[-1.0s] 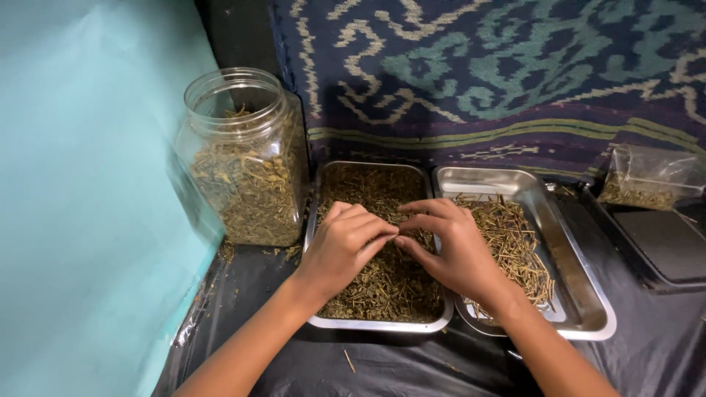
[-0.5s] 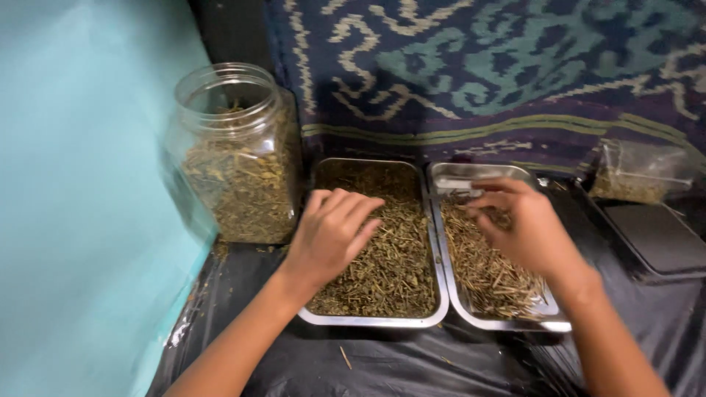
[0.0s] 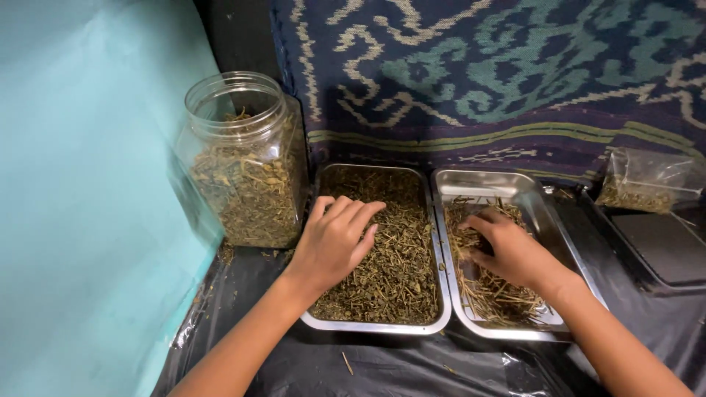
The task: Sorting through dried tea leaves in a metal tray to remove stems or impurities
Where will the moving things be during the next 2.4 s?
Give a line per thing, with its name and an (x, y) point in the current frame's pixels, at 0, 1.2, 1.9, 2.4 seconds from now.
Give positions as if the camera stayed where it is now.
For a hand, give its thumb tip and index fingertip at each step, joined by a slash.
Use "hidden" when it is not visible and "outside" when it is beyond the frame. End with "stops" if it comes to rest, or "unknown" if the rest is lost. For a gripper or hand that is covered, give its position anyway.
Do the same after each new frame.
left hand: (375, 227)/(382, 203) (367, 220)/(376, 202) (367, 221)/(373, 212) (371, 221)/(373, 214)
right hand: (468, 257)/(463, 224) (505, 225)/(494, 204) (446, 244)/(444, 224) (396, 258)/(389, 239)

